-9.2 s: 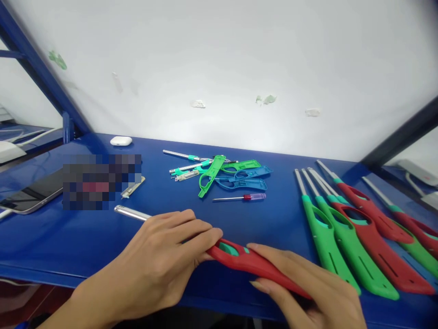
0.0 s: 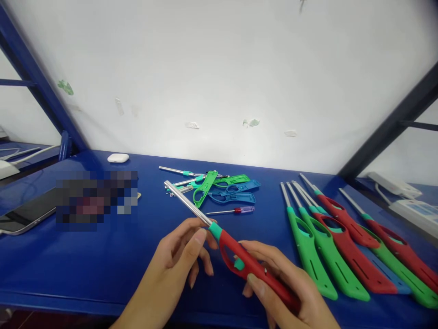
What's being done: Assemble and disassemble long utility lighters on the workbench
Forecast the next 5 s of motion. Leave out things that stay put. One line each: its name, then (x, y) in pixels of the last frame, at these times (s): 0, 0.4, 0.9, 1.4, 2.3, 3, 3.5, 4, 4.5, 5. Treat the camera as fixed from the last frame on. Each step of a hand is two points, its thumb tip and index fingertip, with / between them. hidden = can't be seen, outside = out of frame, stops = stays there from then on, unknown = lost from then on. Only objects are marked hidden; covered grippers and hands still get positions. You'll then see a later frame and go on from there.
red utility lighter: (240, 258) (237, 265) (358, 226) (345, 238) (336, 227) stops
blue lighter casing half: (232, 198) (232, 198) (232, 198) (232, 198) (232, 198) (234, 199) (245, 195) (229, 227) (213, 258) (210, 258)
blue lighter casing half: (242, 186) (242, 186) (242, 186) (242, 186) (244, 190) (254, 186) stops
left hand: (209, 227)/(215, 227) (217, 234)/(222, 234) (214, 243)/(220, 236) (218, 242)/(220, 235) unknown

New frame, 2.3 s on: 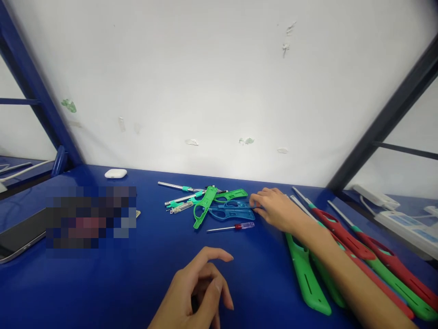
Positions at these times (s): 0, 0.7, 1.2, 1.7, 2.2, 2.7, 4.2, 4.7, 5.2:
blue lighter casing half: (231, 213) (235, 214) (246, 210) (237, 245) (218, 278) (214, 278) (218, 276) (215, 280) (216, 281)
metal nozzle tube with wires: (190, 197) (190, 197) (190, 197) (190, 197) (190, 197) (190, 197) (189, 179) (163, 255) (158, 269)
blue lighter casing half: (243, 205) (253, 201) stops
right hand: (252, 211)/(251, 202) (246, 217)/(245, 208) (254, 215)/(256, 209) (252, 235)/(243, 236) (225, 297)/(215, 272) (228, 285)/(216, 274) (228, 285)/(217, 277) (233, 281)/(219, 273) (235, 278)/(221, 275)

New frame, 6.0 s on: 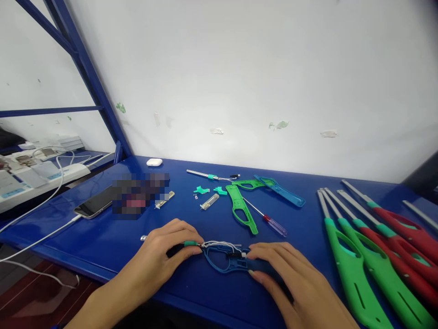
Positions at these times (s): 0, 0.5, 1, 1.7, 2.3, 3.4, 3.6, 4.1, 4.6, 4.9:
blue lighter casing half: (238, 260) (238, 258) (249, 260) (253, 254) stops
metal nozzle tube with wires: (190, 244) (190, 243) (211, 240) (231, 264) (234, 268) (230, 267) (228, 269) (221, 271) (231, 262) (233, 262)
left hand: (198, 244)/(206, 246) (198, 244)/(210, 243) (215, 243)/(226, 242) (236, 257)/(246, 268) (239, 270)/(260, 273) (239, 267)/(254, 273) (241, 270)/(259, 266) (222, 275)/(253, 257) (228, 263)/(252, 260) (231, 267)/(243, 273)
right hand: (255, 267)/(248, 255) (257, 263)/(248, 253) (255, 268)/(247, 234) (263, 264)/(252, 265) (268, 269)/(257, 276) (265, 276)/(253, 272) (264, 276)/(254, 273) (268, 276)/(250, 272) (271, 270)/(254, 263) (273, 270)/(255, 265)

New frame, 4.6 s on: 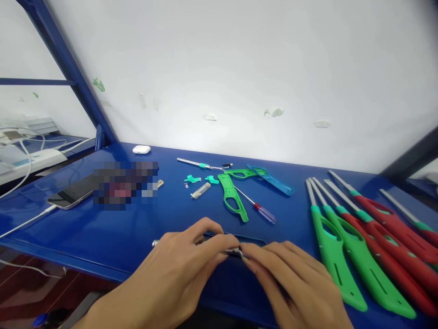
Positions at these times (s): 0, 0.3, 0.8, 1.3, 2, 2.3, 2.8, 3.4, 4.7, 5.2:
blue lighter casing half: (244, 241) (244, 241) (244, 241) (244, 241) (210, 241) (206, 241) (206, 241) (209, 247) (209, 250) (219, 242)
metal nozzle tube with wires: (220, 250) (222, 250) (226, 266) (182, 256) (181, 225) (179, 228) (179, 226) (181, 232) (178, 236) (177, 238)
left hand: (217, 252)/(241, 248) (221, 255)/(232, 260) (217, 266)/(220, 288) (189, 261)/(203, 243) (185, 223)/(196, 227) (183, 224)/(193, 229) (182, 224)/(192, 229) (185, 231)/(195, 233) (184, 237)/(196, 239) (183, 238)/(194, 242)
right hand: (260, 257)/(243, 250) (262, 257)/(244, 253) (272, 262)/(243, 263) (239, 255)/(213, 248) (226, 234)/(200, 229) (205, 238)/(196, 231) (199, 245)/(196, 228) (215, 237)/(203, 238) (217, 235)/(202, 242) (219, 237)/(199, 243)

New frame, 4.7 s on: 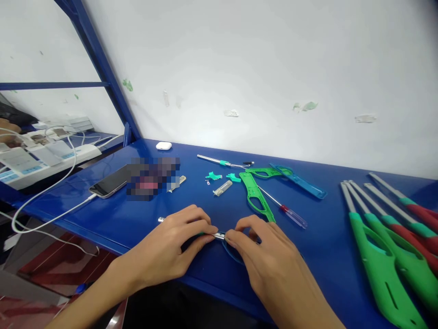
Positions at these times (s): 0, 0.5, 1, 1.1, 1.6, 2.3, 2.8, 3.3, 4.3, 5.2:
blue lighter casing half: (238, 249) (249, 243) (246, 240) (246, 241) (245, 242) (246, 240) (246, 241) (260, 244) (262, 252) (261, 251)
metal nozzle tube with wires: (204, 232) (203, 234) (201, 236) (201, 237) (195, 236) (200, 234) (196, 238) (204, 235) (212, 236) (212, 235)
left hand: (209, 234)/(221, 237) (209, 234)/(219, 240) (209, 238)/(219, 239) (209, 240)/(218, 239) (205, 240)/(216, 240) (206, 239)/(224, 236) (203, 243)/(220, 236) (210, 237)/(221, 240) (233, 234)/(242, 239) (233, 234)/(245, 233)
right hand: (244, 235)/(228, 240) (246, 237)/(225, 241) (247, 238)/(223, 237) (248, 239)/(223, 238) (244, 239)/(220, 237) (240, 244)/(220, 234) (245, 245)/(221, 237) (271, 238)/(259, 228) (281, 246)/(265, 254) (281, 252)/(266, 258)

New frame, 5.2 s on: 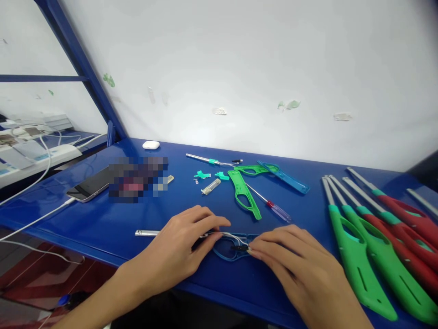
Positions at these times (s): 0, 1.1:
left hand: (219, 232)/(231, 231) (212, 222)/(228, 222)
right hand: (265, 247)/(251, 254) (257, 257)/(250, 249)

